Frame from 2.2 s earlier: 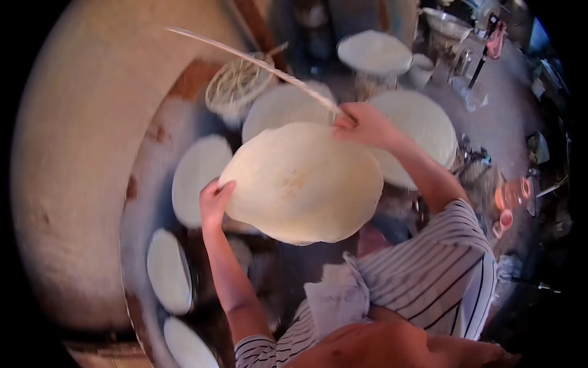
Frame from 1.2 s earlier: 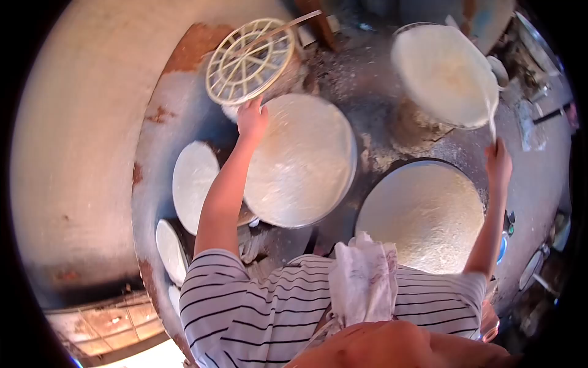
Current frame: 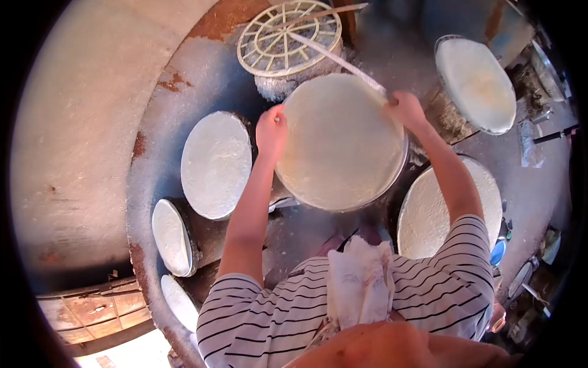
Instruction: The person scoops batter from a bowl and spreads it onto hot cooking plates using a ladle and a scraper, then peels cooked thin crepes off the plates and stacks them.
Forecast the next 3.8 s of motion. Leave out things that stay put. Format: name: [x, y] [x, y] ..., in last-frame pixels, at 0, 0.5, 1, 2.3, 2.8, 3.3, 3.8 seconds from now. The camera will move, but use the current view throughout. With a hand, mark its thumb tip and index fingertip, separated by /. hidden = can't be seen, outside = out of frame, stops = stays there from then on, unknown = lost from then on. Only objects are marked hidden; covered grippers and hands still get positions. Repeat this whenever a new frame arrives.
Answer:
long flat scraper: [342, 63] [355, 82] [504, 64] [296, 229] [229, 339] [270, 366] [279, 365]
metal ladle: hidden hidden hidden hidden [273, 350] outside [283, 365]
thin round crepe: [341, 142] [308, 146] [414, 85] [391, 320] hidden hidden hidden
left hand: [282, 116]/[282, 108] [267, 111]/[266, 103] outside [316, 340]/[318, 325] [262, 351]/[272, 359] outside/[291, 367] [281, 365]/[280, 363]
right hand: [387, 107]/[397, 104] [387, 141]/[399, 135] [491, 75]/[491, 76] [323, 263]/[312, 261] [242, 333]/[240, 331] [268, 362]/[269, 361] [280, 363]/[277, 362]

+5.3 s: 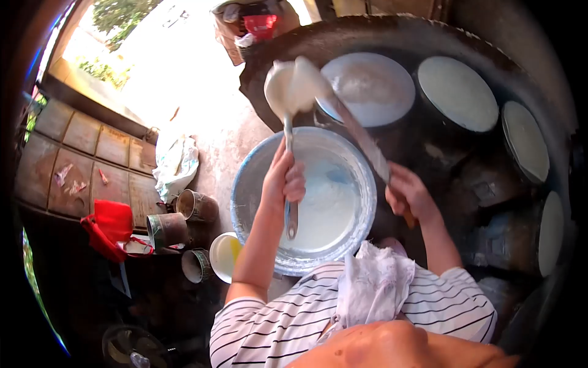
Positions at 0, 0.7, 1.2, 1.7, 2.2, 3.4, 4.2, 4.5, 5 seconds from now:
long flat scraper: [358, 136] [421, 104] [410, 96] [397, 78] [400, 78] [373, 76] [388, 72] [406, 95] [354, 135]
metal ladle: [288, 143] [393, 82] [366, 73] [344, 86] [340, 99] [345, 91] [352, 102] [344, 97] [259, 152]
left hand: [287, 154]/[290, 135] [395, 92]/[395, 80] [370, 85]/[367, 71] [348, 91]/[345, 77] [345, 100]/[337, 91] [359, 93]/[337, 89] [363, 101]/[344, 98] [360, 114]/[337, 97] [280, 166]/[252, 146]
right hand: [392, 178]/[379, 167] [423, 128]/[422, 118] [415, 114]/[414, 106] [410, 100]/[407, 96] [413, 99]/[410, 93] [402, 81]/[393, 79] [411, 81]/[404, 76] [431, 111]/[426, 103] [351, 146]/[355, 146]

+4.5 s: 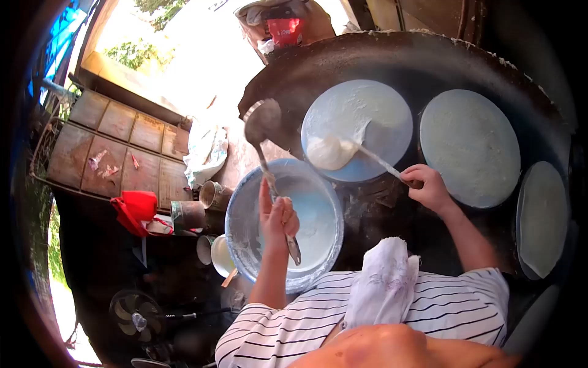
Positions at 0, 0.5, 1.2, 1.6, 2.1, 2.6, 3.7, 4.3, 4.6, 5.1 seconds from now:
long flat scraper: [377, 159] [321, 187] [376, 178] [396, 167] [420, 155] [386, 175] hidden outside outside hidden
metal ladle: [270, 179] [198, 221] [247, 215] [326, 169] [348, 145] [360, 170] hidden hidden hidden hidden
left hand: [281, 200]/[266, 177] [208, 235]/[196, 213] [256, 233]/[247, 206] [336, 187]/[326, 159] [346, 137]/[348, 142] [365, 159]/[362, 169] unknown
right hand: [407, 182]/[401, 172] [315, 199]/[322, 198] [376, 189]/[379, 180] [407, 192]/[406, 184] [427, 175]/[429, 169] [393, 196]/[393, 188] outside outside outside outside

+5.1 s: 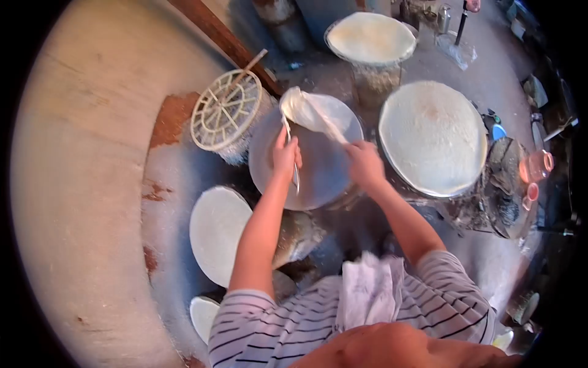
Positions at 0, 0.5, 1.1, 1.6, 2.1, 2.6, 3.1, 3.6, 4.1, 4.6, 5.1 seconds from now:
long flat scraper: [331, 126] [312, 134] [290, 136] [295, 146] [304, 146] [333, 149] [330, 203] [326, 218] [356, 201] [362, 154] [350, 133]
metal ladle: [288, 138] [263, 171] [259, 189] [306, 203] [310, 226] [329, 213] [238, 248] [219, 300] [248, 286] [306, 203] [322, 157]
left hand: [297, 134]/[288, 120] [270, 173]/[259, 158] [267, 192]/[250, 184] [326, 213]/[305, 204] [332, 241]/[311, 232] [347, 216]/[325, 209] [266, 262]/[232, 249] [249, 311]/[216, 297] [276, 304]/[247, 285] [331, 216]/[300, 198] [328, 158]/[316, 144]
right hand: [358, 159]/[350, 147] [336, 162]/[329, 155] [319, 145]/[313, 146] [336, 136]/[323, 135] [339, 120]/[329, 121] [369, 132]/[357, 132] [346, 218]/[339, 204] [333, 240]/[333, 226] [375, 221]/[370, 208] [391, 169]/[382, 162] [382, 144]/[373, 134]

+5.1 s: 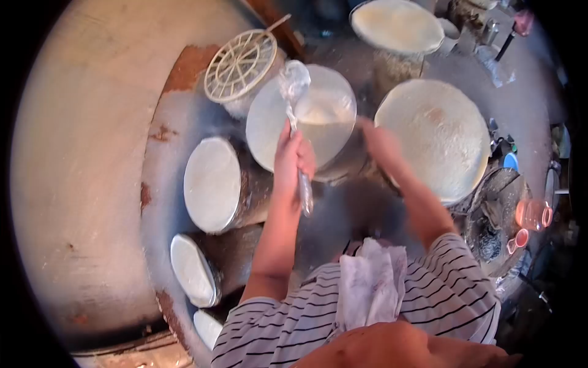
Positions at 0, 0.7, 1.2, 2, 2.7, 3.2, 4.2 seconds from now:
long flat scraper: [340, 112] [331, 143] [375, 205] [442, 58] [464, 18] [444, 39] [481, 181]
metal ladle: [294, 131] [300, 153] [273, 255] [291, 253] [322, 91] [342, 58] [482, 159]
thin round crepe with browned side: [433, 140] [433, 140] [433, 140] [443, 86] [400, 26] [401, 25] [407, 29]
left hand: [297, 132]/[293, 117] [288, 149]/[287, 160] [261, 255]/[276, 238] [289, 255]/[295, 274] [312, 95]/[315, 108] [333, 63]/[339, 75] [487, 161]/[485, 144]
right hand: [370, 131]/[364, 119] [350, 157]/[345, 148] [417, 226]/[418, 220] [490, 91]/[493, 86] [442, 25]/[443, 28] [438, 44]/[438, 49] [468, 203]/[476, 193]

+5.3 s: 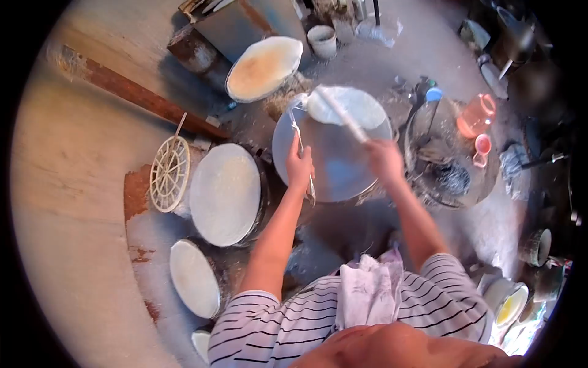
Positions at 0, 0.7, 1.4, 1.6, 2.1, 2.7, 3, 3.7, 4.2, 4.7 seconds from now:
long flat scraper: [349, 121] [322, 123] [332, 127] [323, 135] [335, 152] [366, 135] [379, 180] [358, 197] [388, 171] [396, 140]
metal ladle: [299, 143] [303, 178] [343, 198] [350, 201] [361, 222] [350, 218] [296, 240] [250, 300] [285, 271] [348, 204]
left hand: [311, 148]/[299, 133] [315, 177]/[296, 165] [362, 214]/[343, 203] [366, 217]/[348, 205] [375, 238]/[360, 223] [365, 224]/[344, 212] [324, 255]/[292, 240] [274, 315]/[248, 298] [309, 294]/[285, 272] [368, 228]/[344, 203]
right hand: [374, 153]/[368, 146] [358, 136]/[348, 133] [363, 115]/[352, 114] [362, 127]/[352, 128] [371, 129]/[359, 132] [412, 143]/[401, 141] [413, 193]/[405, 186] [357, 214]/[355, 206] [402, 192]/[396, 186] [412, 156]/[406, 153]

